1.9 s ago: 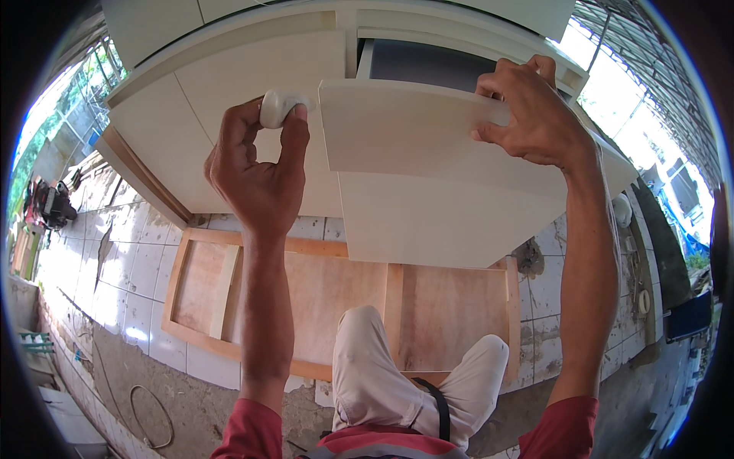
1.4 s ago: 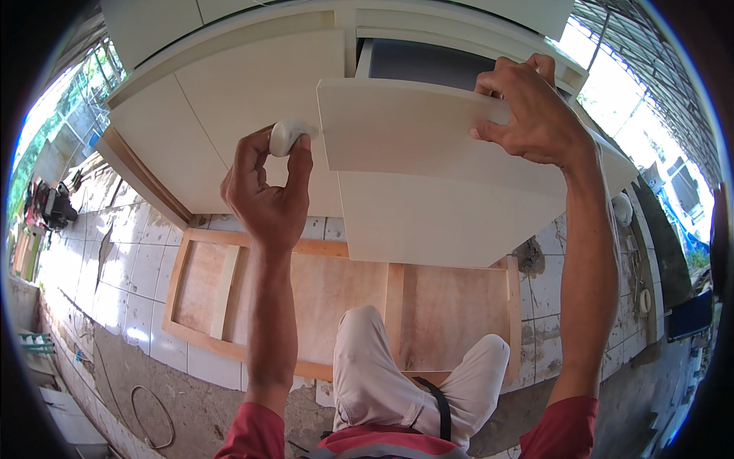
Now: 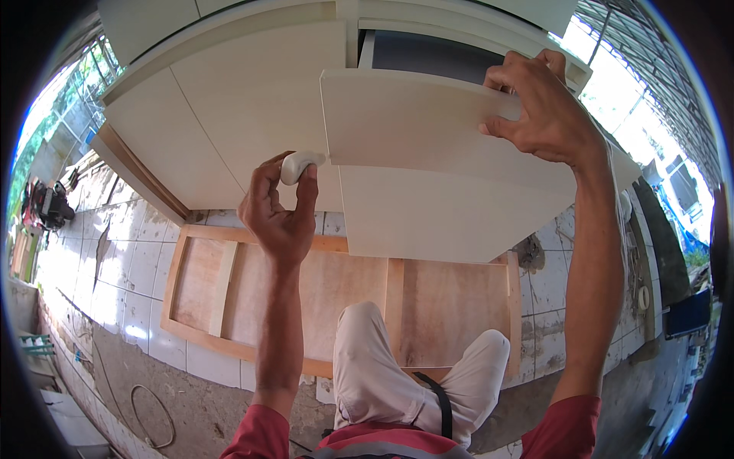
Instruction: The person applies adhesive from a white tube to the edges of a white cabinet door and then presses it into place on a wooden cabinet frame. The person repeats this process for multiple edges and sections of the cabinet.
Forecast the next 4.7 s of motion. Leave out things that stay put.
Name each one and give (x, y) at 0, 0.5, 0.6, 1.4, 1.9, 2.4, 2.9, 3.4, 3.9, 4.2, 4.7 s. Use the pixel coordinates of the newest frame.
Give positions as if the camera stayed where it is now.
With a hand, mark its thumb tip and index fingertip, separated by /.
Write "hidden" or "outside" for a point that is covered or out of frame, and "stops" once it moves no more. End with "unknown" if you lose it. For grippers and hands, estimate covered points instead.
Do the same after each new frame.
small white glue bottle: (298, 164) (301, 174) (304, 176) (289, 269) (290, 269) (275, 329) (223, 374) (194, 352) (341, 282) (388, 270) (474, 295)
shallow white drawer: (447, 118) (446, 120) (448, 122) (448, 107) (450, 110) (469, 116) (453, 88) (463, 80) stops
white cabinet door: (262, 112) (262, 112) (262, 112) (262, 112) (262, 112) (262, 112) (262, 112) (262, 112) (262, 112) (262, 112) (290, 66)
left hand: (308, 168)/(293, 166) (311, 178)/(297, 170) (313, 181)/(300, 172) (289, 273)/(287, 270) (288, 279)/(284, 271) (272, 341)/(262, 328) (217, 381)/(220, 371) (191, 356)/(190, 342) (340, 292)/(333, 281) (385, 276)/(376, 262) (289, 63)/(287, 32)
right hand: (490, 135)/(501, 98) (494, 136)/(505, 105) (494, 135)/(504, 107) (486, 110)/(484, 86) (479, 123)/(481, 91) (481, 156)/(484, 118) (470, 91)/(485, 49) (455, 96)/(485, 72) (337, 312)/(365, 279) (381, 305)/(399, 276) (470, 314)/(480, 296)

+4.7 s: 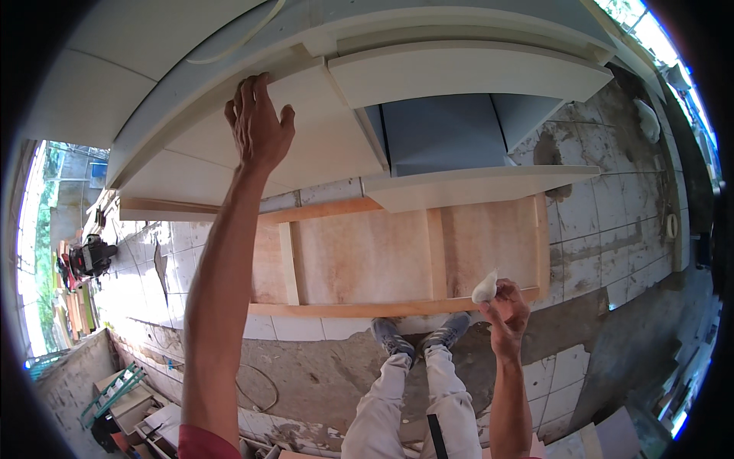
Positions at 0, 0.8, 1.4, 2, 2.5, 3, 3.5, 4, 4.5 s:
small white glue bottle: (485, 289) (508, 84) (474, 34) (522, 136) (470, 80) (398, 65) (382, 68) (451, 249) (439, 243)
shallow white drawer: (470, 69) (470, 69) (468, 68) (482, 128) (483, 135) stops
left hand: (283, 103)/(263, 75) (279, 106)/(256, 99) (275, 115)/(255, 104) (273, 114)/(256, 102) (274, 116)/(256, 99) (274, 115)/(259, 102) (273, 109)/(259, 94) (273, 103)/(258, 90) (275, 97)/(262, 82)
right hand: (481, 304)/(489, 289) (507, 99)/(505, 83) (478, 44)/(479, 27) (529, 148)/(529, 131) (481, 97)/(480, 82) (407, 74)/(411, 66) (389, 72)/(395, 61) (453, 261)/(452, 232) (441, 257)/(439, 237)

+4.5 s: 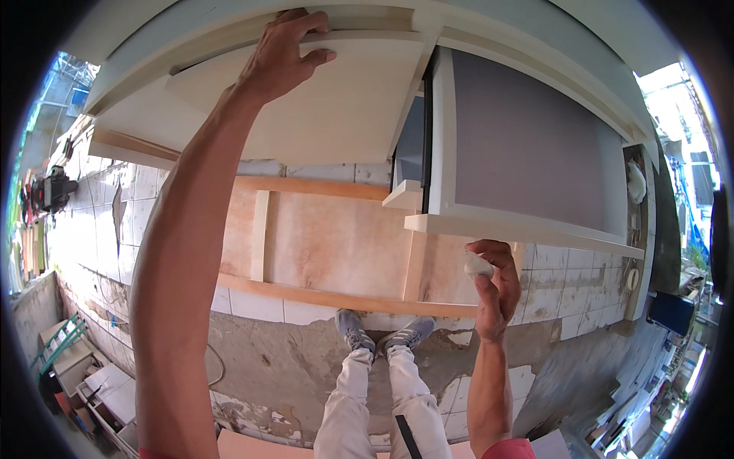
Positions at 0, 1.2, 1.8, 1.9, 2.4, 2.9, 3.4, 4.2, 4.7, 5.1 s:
small white glue bottle: (477, 264) (485, 99) (479, 87) (476, 88) (508, 252) (537, 282) (550, 202) (470, 58) (468, 56) (464, 53)
shallow white drawer: (522, 166) (515, 91) (550, 105) stops
deep white drawer with tall front: (405, 189) (405, 189) (405, 189) (405, 189) (405, 189) (467, 199) (459, 236) (447, 238) stops
left hand: (332, 53)/(324, 30) (322, 50)/(319, 24) (324, 54)/(318, 21) (328, 55)/(318, 24) (350, 131)/(355, 94) (372, 170)/(413, 197) (364, 235)/(406, 265) (292, 53)/(295, 25) (294, 47)/(298, 24) (294, 46)/(299, 25)
right hand: (478, 279)/(476, 258) (499, 105)/(481, 84) (480, 93)/(483, 93) (476, 95)/(483, 95) (512, 259)/(505, 252) (537, 291)/(538, 281) (549, 217)/(555, 207) (467, 64)/(480, 61) (462, 61)/(477, 56) (454, 59)/(472, 55)

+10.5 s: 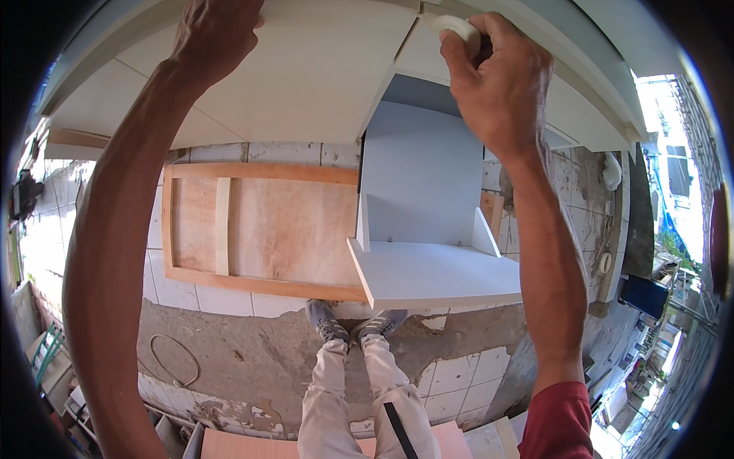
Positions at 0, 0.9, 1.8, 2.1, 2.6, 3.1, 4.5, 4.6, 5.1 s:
small white glue bottle: (458, 30) (454, 32) (457, 30) (460, 48) (513, 137) (515, 135) (463, 31) stops
right hand: (441, 34)/(463, 36) (442, 39)/(458, 45) (445, 31)/(464, 43) (447, 55)/(462, 55) (520, 131)/(519, 135) (510, 131)/(519, 139) (454, 42)/(471, 44) stops

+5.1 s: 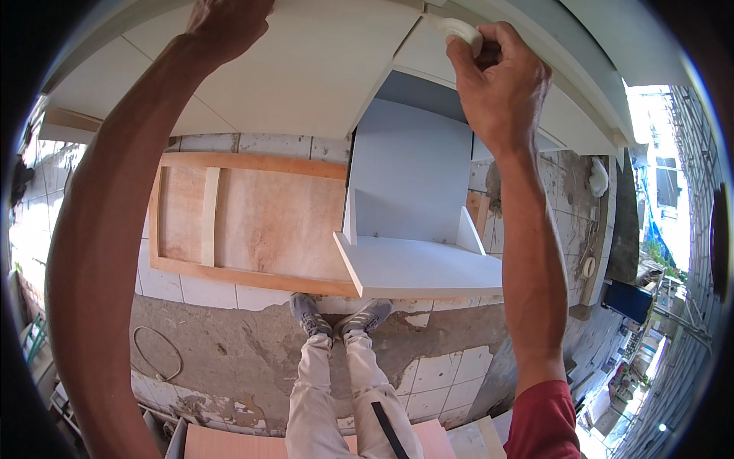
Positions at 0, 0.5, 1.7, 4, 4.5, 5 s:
small white glue bottle: (461, 31) (460, 31) (418, 68) (351, 148) (348, 148) (368, 196)
white cabinet door: (296, 64) (296, 66) (301, 65) hidden (323, 28) (300, 42)
right hand: (448, 40)/(465, 45) (449, 39)/(465, 42) (415, 77)/(430, 78) (348, 153)/(355, 151) (343, 151)/(349, 147) (370, 200)/(374, 197)

